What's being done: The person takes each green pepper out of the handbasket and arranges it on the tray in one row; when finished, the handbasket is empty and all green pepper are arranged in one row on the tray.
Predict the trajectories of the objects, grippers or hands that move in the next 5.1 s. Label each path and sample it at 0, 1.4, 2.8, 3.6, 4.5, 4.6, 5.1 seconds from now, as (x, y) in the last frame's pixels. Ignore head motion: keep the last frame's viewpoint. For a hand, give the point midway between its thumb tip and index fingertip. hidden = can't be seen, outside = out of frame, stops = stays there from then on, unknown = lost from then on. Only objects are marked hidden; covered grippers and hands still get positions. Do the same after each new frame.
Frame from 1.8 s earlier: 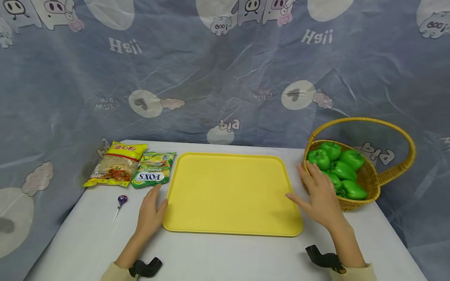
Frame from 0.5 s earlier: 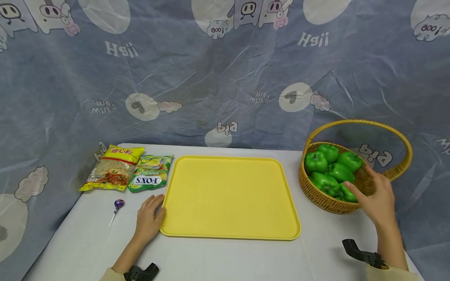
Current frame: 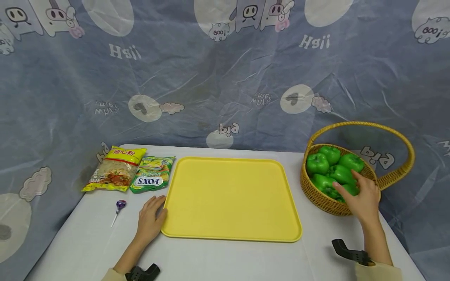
green bell pepper: (325, 184) (326, 183) (340, 180) (284, 164) (184, 171) (182, 173) (177, 177)
right hand: (351, 177) (334, 182) (349, 172) (288, 156) (184, 167) (182, 169) (177, 175)

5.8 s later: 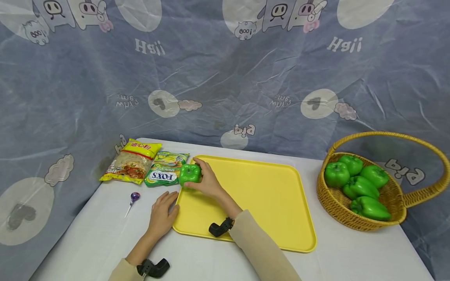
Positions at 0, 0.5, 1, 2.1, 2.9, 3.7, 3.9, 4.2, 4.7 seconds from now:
right hand: (194, 171) (212, 173) (275, 186) (370, 164) (359, 161) (350, 165) (349, 166) (347, 168) (345, 170)

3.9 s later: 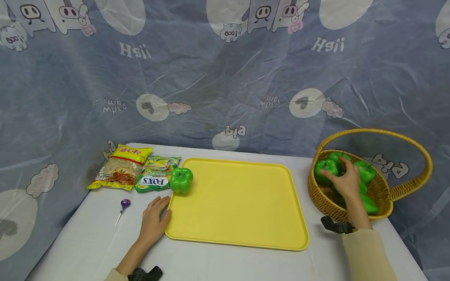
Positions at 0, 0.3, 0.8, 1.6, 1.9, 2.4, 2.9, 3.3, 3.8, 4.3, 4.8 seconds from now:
green bell pepper: (326, 172) (325, 171) (326, 170) (325, 171) (330, 171) (341, 171) (315, 170) (264, 174) (215, 178) (206, 183) (203, 183)
right hand: (337, 163) (336, 165) (334, 167) (335, 168) (339, 168) (354, 168) (326, 167) (273, 171) (223, 175) (214, 180) (211, 180)

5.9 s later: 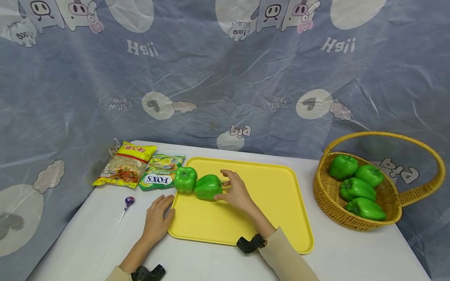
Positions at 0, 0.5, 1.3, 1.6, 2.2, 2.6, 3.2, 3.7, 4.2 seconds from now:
right hand: (222, 184) (219, 186) (220, 186) (219, 182) (212, 180) (211, 182) (213, 181) (232, 179) (298, 177)

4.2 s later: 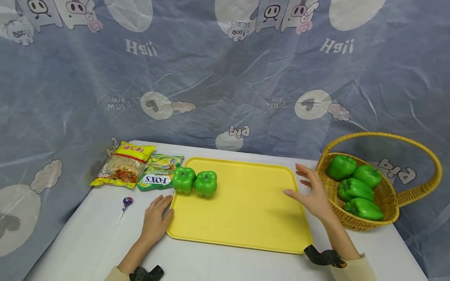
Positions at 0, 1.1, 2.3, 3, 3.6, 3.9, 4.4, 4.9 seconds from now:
green bell pepper: (356, 190) (356, 190) (353, 190) (352, 188) (353, 187) (358, 183) (364, 179) (335, 175)
right hand: (297, 178) (371, 178) (362, 183) (365, 186) (366, 184) (372, 181) (377, 181) (346, 178)

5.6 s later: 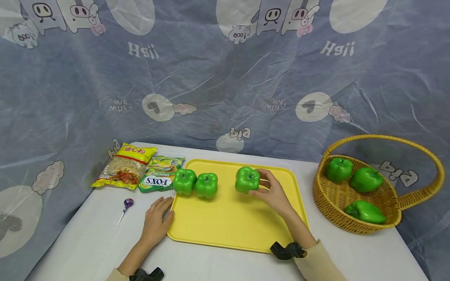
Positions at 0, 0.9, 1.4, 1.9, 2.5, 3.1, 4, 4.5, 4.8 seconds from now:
green bell pepper: (247, 180) (231, 185) stops
right hand: (258, 181) (239, 186) (240, 186) (242, 185) (304, 188) (386, 196) (368, 204) (365, 204) (364, 202)

